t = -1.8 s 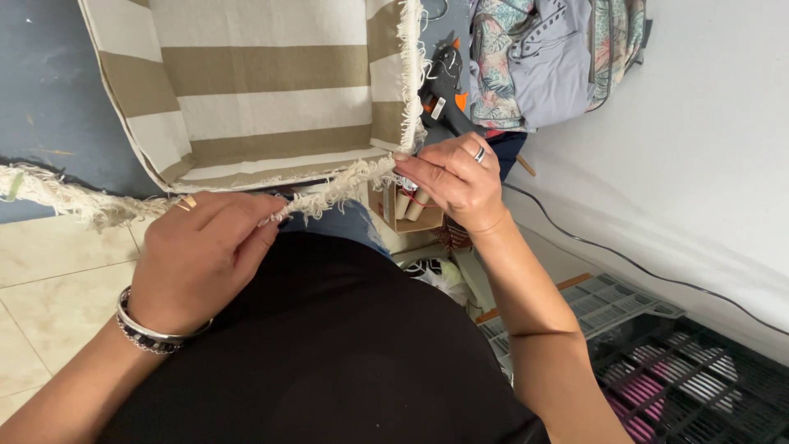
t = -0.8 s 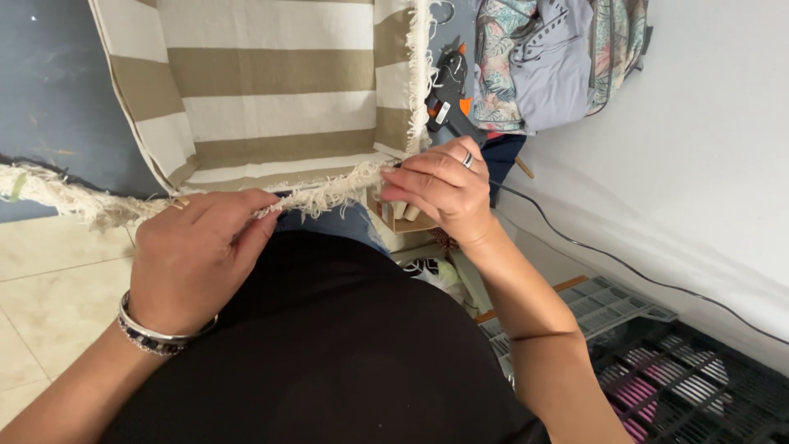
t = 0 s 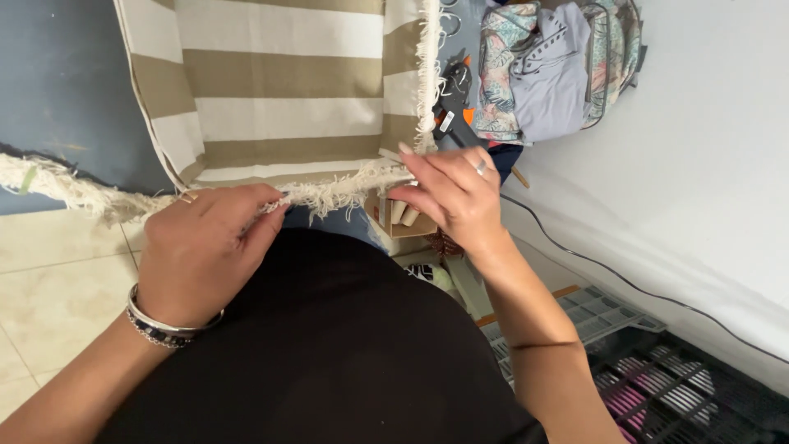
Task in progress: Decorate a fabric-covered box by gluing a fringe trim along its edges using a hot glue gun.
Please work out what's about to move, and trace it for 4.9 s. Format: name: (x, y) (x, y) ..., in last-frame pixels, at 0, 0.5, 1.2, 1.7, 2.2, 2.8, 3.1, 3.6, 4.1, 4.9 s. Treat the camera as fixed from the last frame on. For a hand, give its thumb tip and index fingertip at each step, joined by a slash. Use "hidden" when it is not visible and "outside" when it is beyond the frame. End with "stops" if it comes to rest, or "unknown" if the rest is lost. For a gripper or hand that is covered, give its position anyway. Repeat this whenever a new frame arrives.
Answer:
cream fringe trim: (318, 195) (316, 195) (303, 203) (297, 197) (283, 200) (274, 198) (258, 211) stops
left hand: (274, 203)/(272, 200) (277, 203)/(269, 198) (281, 218)/(269, 212) (266, 206)/(259, 208) (258, 209)/(251, 206) (252, 209)/(245, 207) (250, 227)/(238, 209) (223, 241)/(240, 218) (215, 242)/(240, 222) (206, 239)/(231, 222)
right hand: (392, 191)/(408, 152) (371, 182)/(372, 172) (358, 191)/(360, 180) (351, 181)/(357, 178) (339, 187)/(334, 179) (330, 185)/(328, 177) (323, 196)/(316, 183) (303, 216)/(299, 219) (326, 234)/(320, 234) (346, 179)/(344, 177)

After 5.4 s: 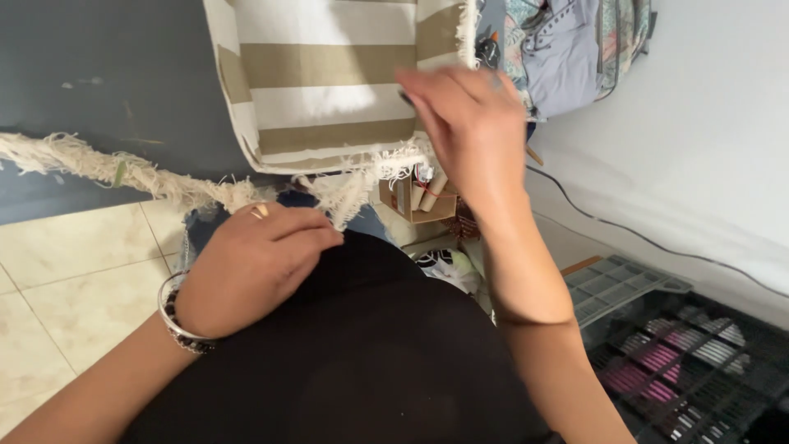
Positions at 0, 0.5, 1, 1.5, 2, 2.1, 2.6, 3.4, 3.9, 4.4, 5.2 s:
cream fringe trim: (335, 197) (346, 217) (320, 195) (314, 181) (308, 177) (305, 177) (287, 177) (278, 225) (234, 243) (220, 185) (295, 209)
left hand: (322, 243)/(337, 240) (331, 249)/(347, 237) (294, 216)/(307, 204) (272, 192)/(281, 185) (264, 190)/(280, 188) (258, 186)/(277, 190) (230, 183)/(254, 186) (285, 246)/(278, 216) (123, 282)/(116, 272) (329, 248)/(302, 199) (292, 225)/(294, 211)
right hand: (406, 88)/(399, 78) (358, 203)/(355, 203) (397, 183)/(393, 181) (371, 177)/(369, 156) (354, 163)/(348, 153) (353, 161)/(348, 151) (355, 167)/(355, 162) (288, 222)/(285, 216) (318, 210)/(315, 222) (322, 234)/(310, 222) (336, 200)/(335, 183)

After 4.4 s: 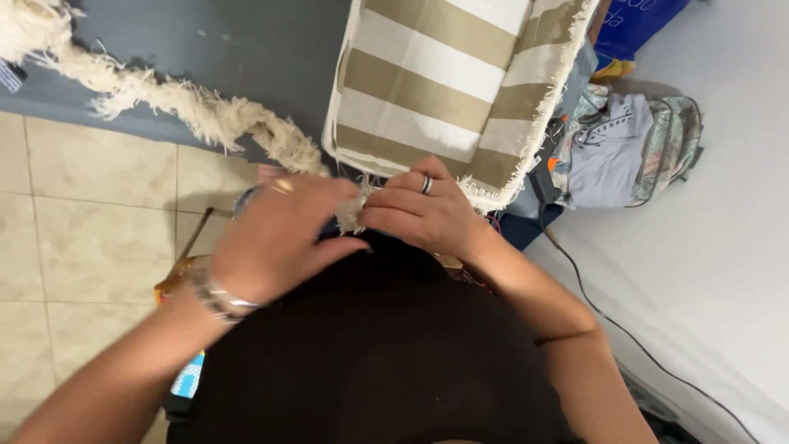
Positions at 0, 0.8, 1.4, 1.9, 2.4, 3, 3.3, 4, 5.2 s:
cream fringe trim: (296, 154) (341, 204) (339, 189) (337, 176) stops
left hand: (363, 245)/(355, 193) (336, 213)/(344, 201) (334, 192)/(323, 180) (318, 169)/(313, 159) (315, 161)/(306, 151) (315, 168)/(310, 159) (314, 166)/(308, 153) (309, 156)/(307, 144) (304, 144)/(333, 148)
right hand: (371, 226)/(362, 213) (393, 201)/(395, 187) (390, 182)/(395, 176) (388, 178)/(398, 177) (385, 180)/(385, 179) (367, 187)/(364, 184) (354, 234)/(375, 230) (391, 132)/(384, 121) (349, 229)/(359, 223)

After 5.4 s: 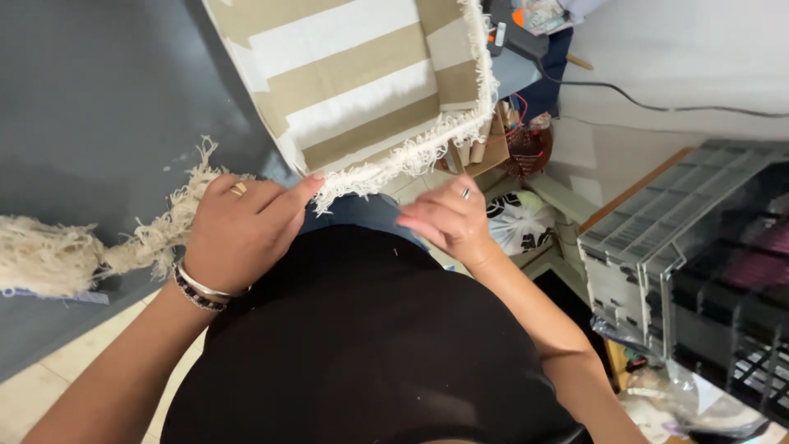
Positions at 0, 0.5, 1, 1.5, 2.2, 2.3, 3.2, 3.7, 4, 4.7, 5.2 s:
cream fringe trim: (339, 185) (341, 181) (334, 183) (331, 185) (309, 187) (309, 187) (356, 174) (375, 174) (371, 170) (409, 160) (315, 189)
left hand: (297, 195)/(314, 182) (290, 195)/(320, 184) (288, 200)/(300, 178) (215, 183)/(206, 182) (121, 230)/(107, 184) (83, 219)/(66, 186) (334, 164)/(329, 170) (354, 164)/(364, 166) (359, 165)/(362, 166) (401, 170)/(399, 165) (406, 142)/(397, 150)
right hand: (398, 226)/(402, 211) (369, 144)/(379, 144) (371, 152)/(365, 152) (393, 176)/(390, 182) (422, 218)/(434, 204) (435, 206)/(431, 198) (375, 155)/(387, 161) (390, 171)/(383, 162) (380, 165)/(381, 164) (442, 159)/(435, 152) (413, 146)/(415, 141)

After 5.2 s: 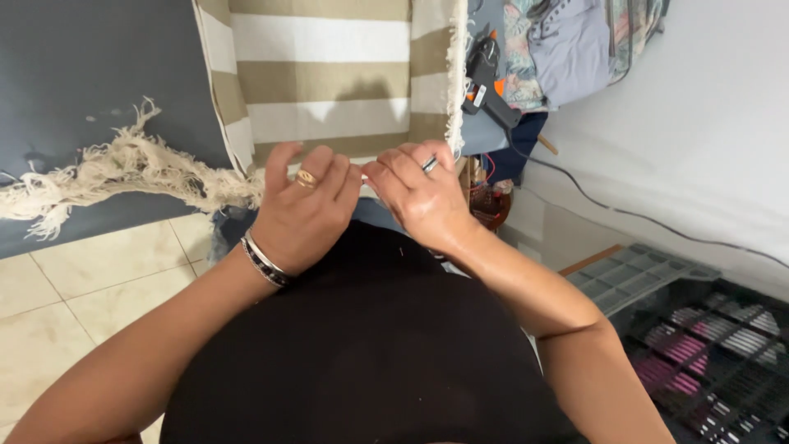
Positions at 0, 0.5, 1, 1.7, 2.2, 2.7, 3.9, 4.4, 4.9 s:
cream fringe trim: (253, 189) (373, 180) (278, 188) (306, 186) (310, 185) (284, 187) (325, 166) (323, 158) (327, 173)
left hand: (358, 169)/(348, 174) (387, 203)/(353, 153) (384, 170)/(382, 170) (431, 161)/(413, 158) (413, 159)/(412, 159) (399, 154)/(382, 180) (313, 210)/(344, 146) (294, 178)/(316, 152) (296, 187)/(330, 164)
right hand: (364, 175)/(368, 171) (427, 191)/(427, 171) (397, 172)/(400, 174) (438, 169)/(429, 155) (432, 173)/(433, 162) (416, 170)/(422, 158) (364, 179)/(358, 172) (338, 195)/(341, 185) (379, 219)/(383, 213)

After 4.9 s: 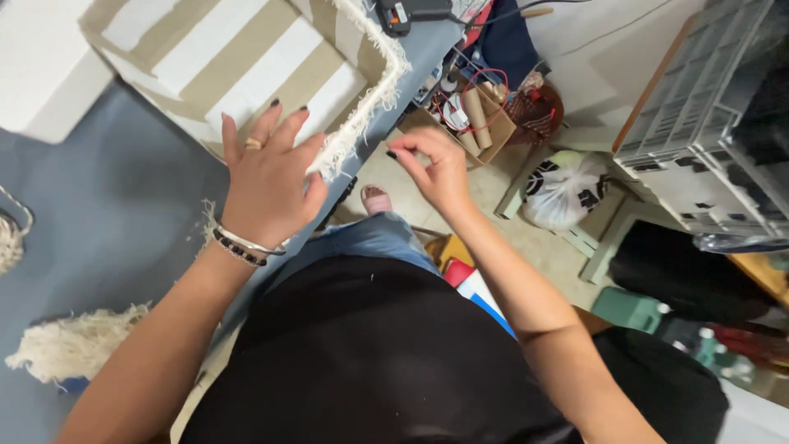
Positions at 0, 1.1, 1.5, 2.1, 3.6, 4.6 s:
cream fringe trim: (330, 154) (337, 142) (331, 142) (333, 137) (277, 206) (274, 205)
left hand: (312, 175)/(318, 140) (335, 148)/(322, 137) (317, 133)/(323, 147) (328, 127)/(322, 143) (289, 220)/(273, 207) (275, 220)/(267, 209)
right hand: (390, 152)/(389, 145) (379, 154)/(376, 149) (338, 141)/(332, 131) (337, 128)/(336, 120) (287, 192)/(280, 182) (320, 208)/(312, 215)

